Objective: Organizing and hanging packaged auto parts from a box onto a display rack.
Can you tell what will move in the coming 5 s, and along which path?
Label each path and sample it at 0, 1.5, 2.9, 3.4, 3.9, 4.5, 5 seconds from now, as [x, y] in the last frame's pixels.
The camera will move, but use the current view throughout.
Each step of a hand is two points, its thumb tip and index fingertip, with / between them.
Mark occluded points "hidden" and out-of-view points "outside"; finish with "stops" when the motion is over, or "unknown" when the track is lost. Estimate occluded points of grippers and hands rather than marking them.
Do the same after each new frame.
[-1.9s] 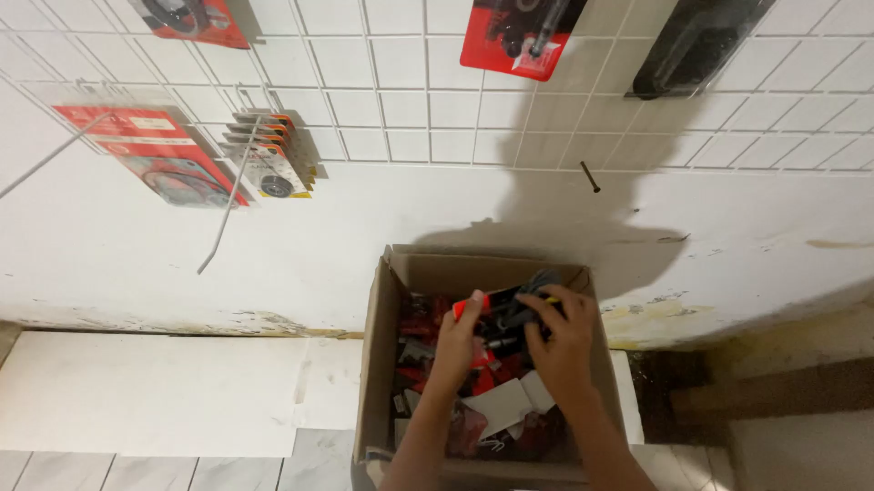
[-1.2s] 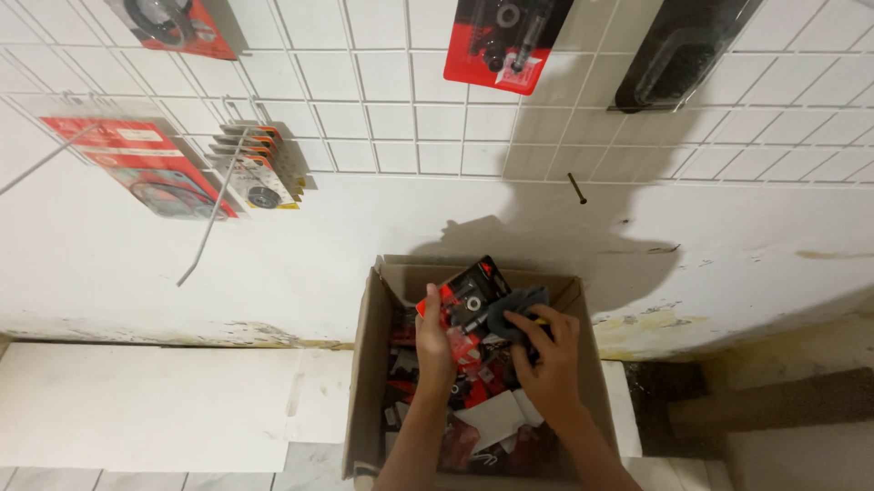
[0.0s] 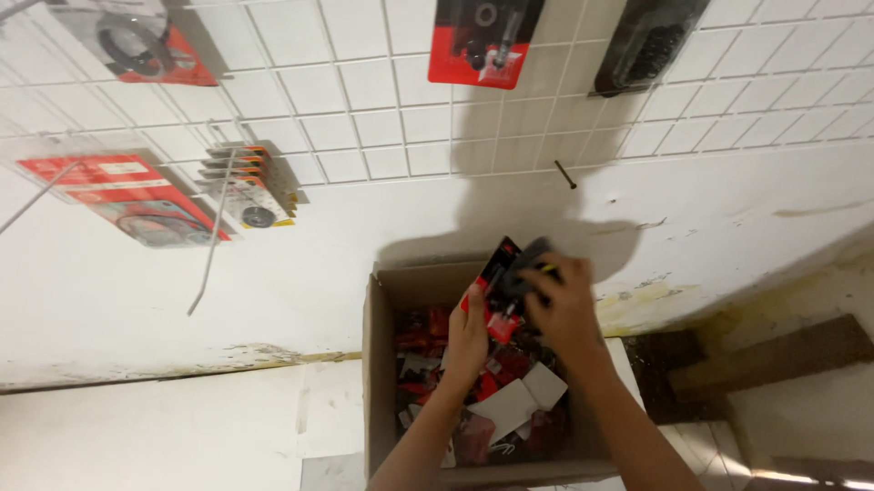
black and red blister pack of bolts: [497, 291] [480, 323] [478, 298] [480, 288] [468, 279] [477, 272] [483, 275]
dark grey cloth: [527, 270] [495, 291] [501, 268] [526, 250] [500, 270] [513, 270] [531, 259]
left hand: [471, 289]/[496, 279] [499, 349]/[495, 339] [489, 325]/[491, 302] [492, 318]/[485, 309] [485, 319]/[476, 309] [487, 310]/[481, 276] [496, 311]/[486, 274]
right hand: [529, 291]/[521, 276] [498, 327]/[484, 318] [500, 292]/[486, 285] [521, 269]/[511, 257] [501, 299]/[477, 291] [514, 298]/[489, 291] [530, 284]/[511, 275]

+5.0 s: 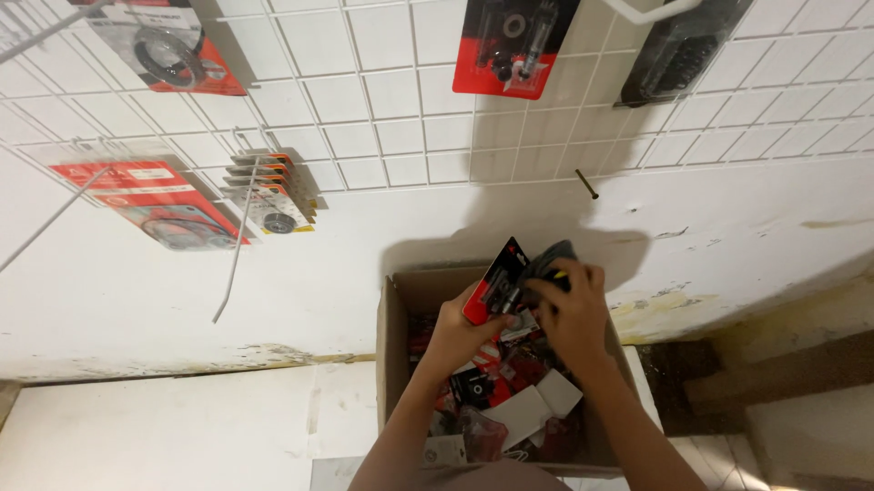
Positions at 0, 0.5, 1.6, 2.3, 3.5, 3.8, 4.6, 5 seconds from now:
black and red blister pack of bolts: [500, 285] [491, 278] [511, 275] [521, 272] [498, 305] [493, 302] [500, 315] [492, 323]
dark grey cloth: [548, 269] [525, 298] [506, 300] [490, 296] [532, 269] [530, 275] [520, 270] [507, 280]
left hand: [513, 322]/[503, 284] [482, 293]/[492, 291] [485, 306]/[490, 281] [487, 322]/[500, 301] [479, 313]/[491, 290] [476, 311]/[488, 286] [496, 328]/[509, 310] [503, 345]/[499, 308]
right hand: [546, 294]/[528, 285] [518, 323]/[495, 298] [512, 322]/[489, 295] [489, 326]/[471, 305] [531, 294]/[512, 281] [528, 303]/[514, 283] [536, 286]/[504, 282] [524, 303]/[495, 296]

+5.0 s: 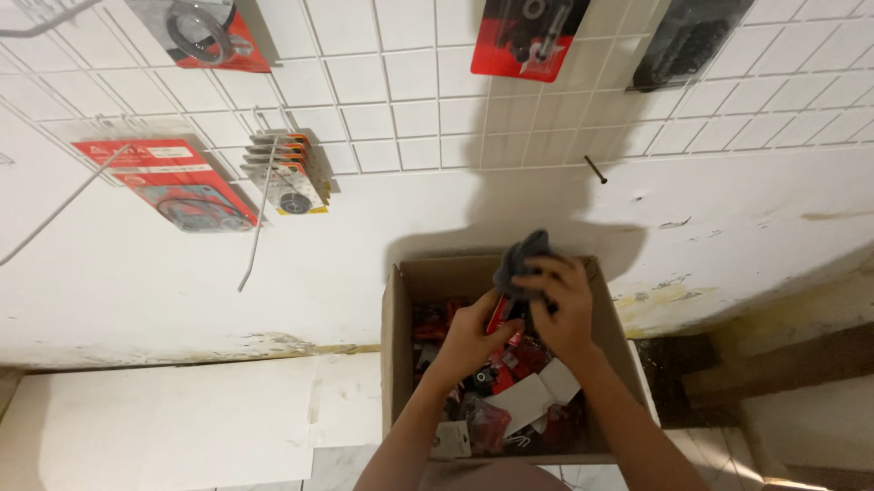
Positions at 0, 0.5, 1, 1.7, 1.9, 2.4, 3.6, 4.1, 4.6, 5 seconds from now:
black and red blister pack of bolts: [505, 307] [508, 284] [500, 284] [481, 269] [480, 278] [475, 278] [474, 250] [494, 259] [510, 278] [485, 283]
dark grey cloth: [522, 265] [512, 280] [529, 258] [507, 266] [519, 254] [489, 262] [525, 274] [534, 283] [559, 270] [498, 311]
left hand: [516, 328]/[512, 292] [504, 322]/[511, 292] [504, 312]/[507, 268] [487, 305]/[480, 273] [484, 306]/[476, 279] [477, 312]/[478, 259] [481, 262]/[454, 233] [502, 278]/[484, 253] [508, 290]/[496, 262] [439, 261]/[492, 252]
right hand: [538, 287]/[510, 280] [529, 312]/[501, 308] [520, 295]/[511, 288] [507, 303]/[489, 294] [515, 283]/[500, 273] [501, 274]/[486, 241] [523, 295]/[511, 276] [512, 332]/[510, 316] [543, 288]/[568, 259] [497, 336]/[487, 307]

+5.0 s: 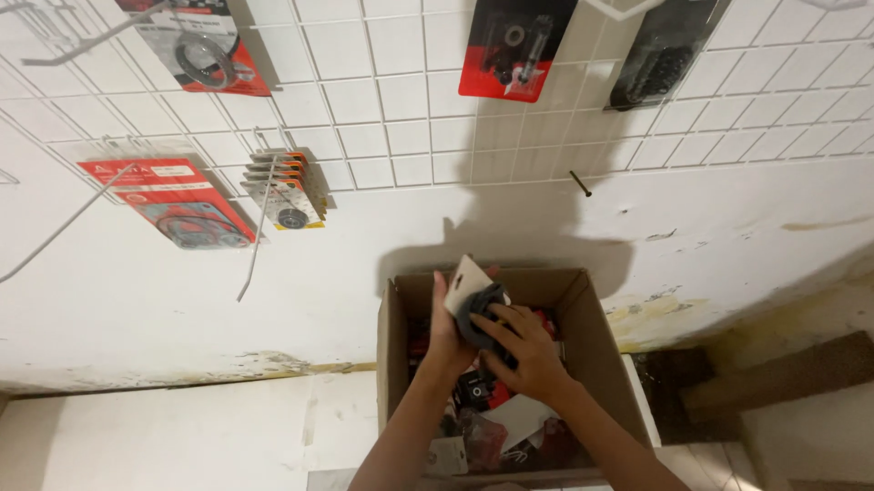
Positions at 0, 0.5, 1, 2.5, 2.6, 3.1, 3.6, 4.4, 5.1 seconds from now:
black and red blister pack of bolts: [471, 293] [462, 310] [444, 302] [460, 281] [468, 262] [566, 220] [613, 124] [548, 55] [524, 40]
dark grey cloth: [483, 319] [487, 282] [487, 307] [488, 351] stops
left hand: [426, 273]/[478, 264] [448, 281]/[477, 283] [427, 270]/[453, 256] [420, 317]/[414, 257] [418, 292]/[421, 252] [486, 248]/[492, 217] [518, 164]/[522, 103] [495, 76]/[495, 56] [477, 64]/[482, 39]
right hand: [483, 345]/[472, 315] [479, 308]/[471, 284] [473, 322]/[470, 307] [502, 311]/[484, 280] [513, 293]/[494, 260] [608, 260]/[584, 211] [641, 178]/[634, 139] [584, 90]/[588, 70] [549, 82]/[557, 66]

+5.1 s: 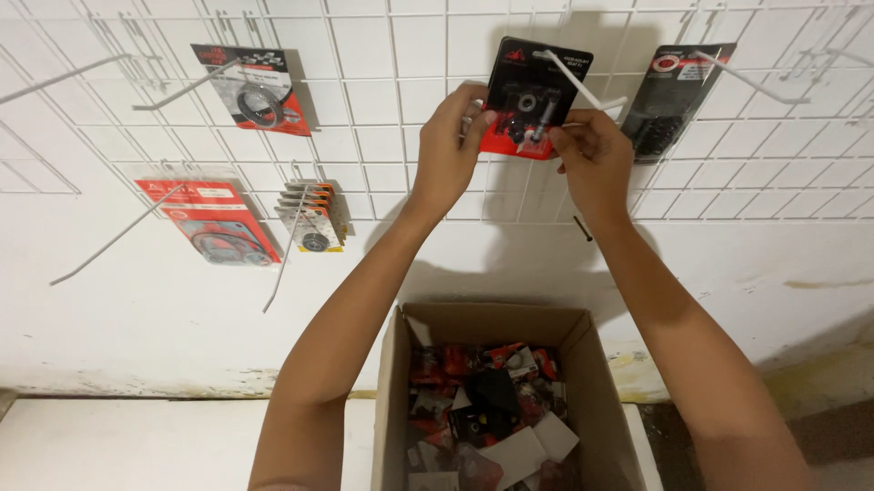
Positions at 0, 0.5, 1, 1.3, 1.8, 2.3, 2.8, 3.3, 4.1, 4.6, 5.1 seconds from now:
black and red blister pack of bolts: [530, 101] [509, 120] stops
dark grey cloth: [492, 394] [492, 394] [492, 394] [478, 376] [501, 377] [508, 356] [490, 363] [502, 365] [491, 357] [526, 353] [512, 321]
clear packet of red rollers: hidden hidden hidden hidden hidden [464, 348] [467, 323] [476, 330] [483, 325] [475, 331] [477, 330]
left hand: [489, 118]/[494, 98] [458, 186]/[450, 172] [452, 345]/[449, 345] [439, 355]/[438, 356] [445, 361]/[444, 353] [447, 314]/[441, 332] [444, 311]/[459, 299] [464, 324]/[475, 314] [447, 317]/[474, 309] [451, 319]/[466, 302] [461, 306]/[486, 299]
right hand: [553, 135]/[560, 122] [538, 222]/[535, 211] [465, 397]/[461, 366] [455, 365]/[467, 361] [505, 370]/[526, 372] [515, 358]/[531, 336] [488, 385]/[484, 356] [515, 361]/[516, 336] [500, 370]/[476, 349] [534, 349]/[527, 330] [514, 329]/[502, 319]

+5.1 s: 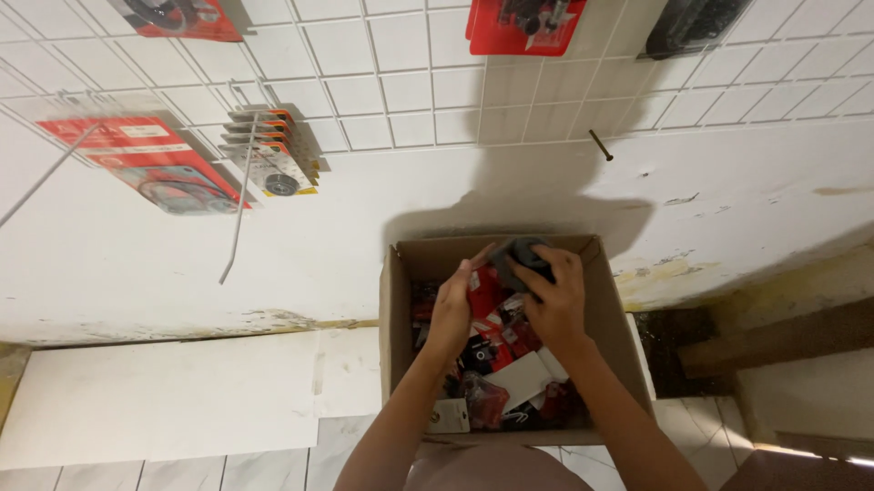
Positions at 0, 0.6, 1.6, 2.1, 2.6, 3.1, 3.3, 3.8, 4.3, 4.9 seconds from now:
dark grey cloth: [522, 263] [561, 260] [532, 228] [543, 220] [509, 243] [543, 205] [522, 206] [535, 215] [536, 229] [513, 256]
clear packet of red rollers: [485, 284] [481, 268] [500, 278] [509, 265] [488, 268] [487, 244] [479, 247] [473, 230] [471, 234] [470, 220]
left hand: [466, 258]/[494, 245] [445, 239]/[475, 226] [482, 242]/[498, 229] [533, 281]/[518, 217] [490, 274]/[511, 250] [490, 260]/[496, 204] [487, 261]/[489, 214] [474, 249]/[470, 196] [472, 250]/[470, 202] [450, 223]/[461, 212]
right hand: [527, 276]/[512, 265] [561, 269]/[553, 247] [539, 250]/[528, 245] [541, 246]/[531, 233] [507, 256]/[502, 259] [538, 209]/[529, 208] [528, 225]/[510, 221] [529, 222]/[526, 209] [529, 233]/[525, 217] [508, 269]/[505, 255]

